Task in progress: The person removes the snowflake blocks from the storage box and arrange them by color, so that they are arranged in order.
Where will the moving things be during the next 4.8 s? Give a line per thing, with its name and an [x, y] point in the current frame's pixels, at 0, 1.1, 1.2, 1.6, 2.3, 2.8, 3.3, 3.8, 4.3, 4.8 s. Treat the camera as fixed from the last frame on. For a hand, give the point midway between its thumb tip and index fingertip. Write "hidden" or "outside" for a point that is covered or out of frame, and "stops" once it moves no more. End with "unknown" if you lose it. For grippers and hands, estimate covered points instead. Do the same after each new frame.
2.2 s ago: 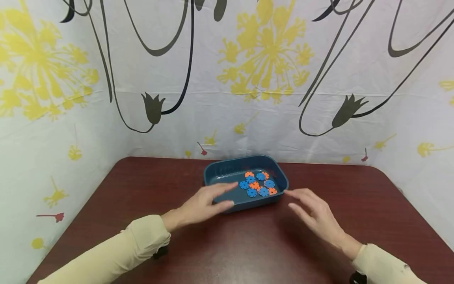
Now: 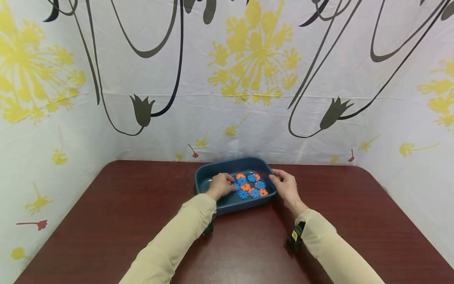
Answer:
blue snowflake block: [236, 185] [236, 185] [236, 185] [235, 185] [230, 172] [206, 163] [176, 171] [167, 182] stops
left hand: [240, 185] [239, 186] [239, 186] [239, 183] [234, 169] [208, 161] [177, 169] [169, 180] stops

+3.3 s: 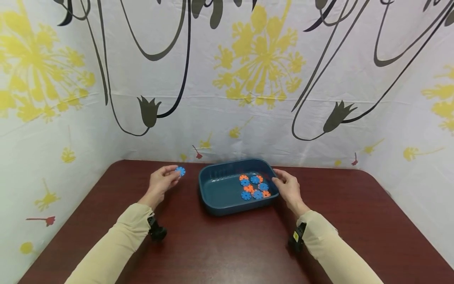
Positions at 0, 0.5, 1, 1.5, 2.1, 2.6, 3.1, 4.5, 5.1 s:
blue snowflake block: [181, 171] [171, 182] [172, 184] stops
left hand: [182, 170] [174, 180] [174, 183] [173, 183] [173, 183] [190, 173] [233, 175] [251, 194] [250, 196]

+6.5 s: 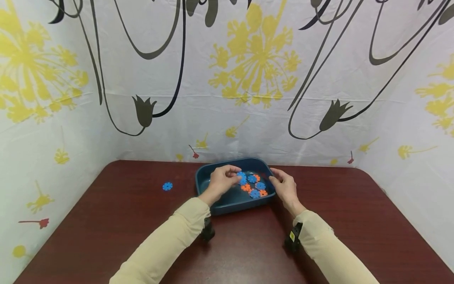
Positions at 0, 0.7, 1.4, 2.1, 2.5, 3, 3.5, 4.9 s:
blue snowflake block: [241, 176] [206, 167] [160, 177] [156, 183] stops
left hand: [245, 174] [208, 164] [162, 174] [158, 181] [157, 183] [156, 184] [157, 184] [247, 183]

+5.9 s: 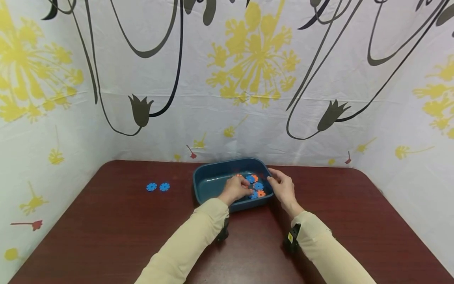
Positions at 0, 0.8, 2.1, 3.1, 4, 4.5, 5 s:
blue snowflake block: [254, 195] [254, 194] [255, 191] [246, 178] [198, 167] [167, 174] [143, 182]
left hand: [256, 190] [256, 193] [257, 192] [249, 175] [200, 164] [167, 172] [144, 179]

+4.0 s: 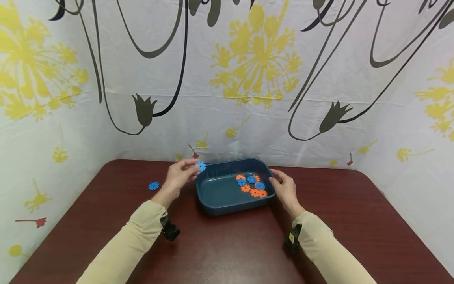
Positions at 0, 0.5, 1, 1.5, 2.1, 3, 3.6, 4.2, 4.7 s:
blue snowflake block: [201, 166] [170, 174] [146, 181] [141, 183] stops
left hand: [202, 164] [170, 171] [146, 178] [142, 180] [141, 183] [141, 185] [155, 175] [204, 168] [233, 171]

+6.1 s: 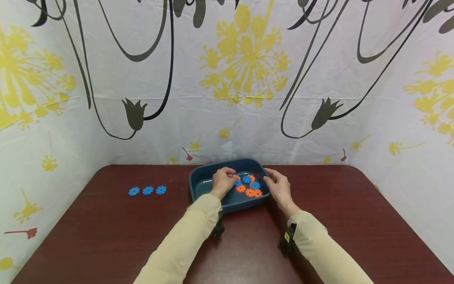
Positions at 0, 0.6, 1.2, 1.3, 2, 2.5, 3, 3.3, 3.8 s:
blue snowflake block: [238, 183] [237, 182] [237, 182] [237, 182] [238, 183] [237, 182] [236, 174] [231, 172] [209, 169]
left hand: [241, 176] [240, 180] [241, 181] [241, 182] [242, 183] [241, 181] [240, 174] [235, 170] [212, 167]

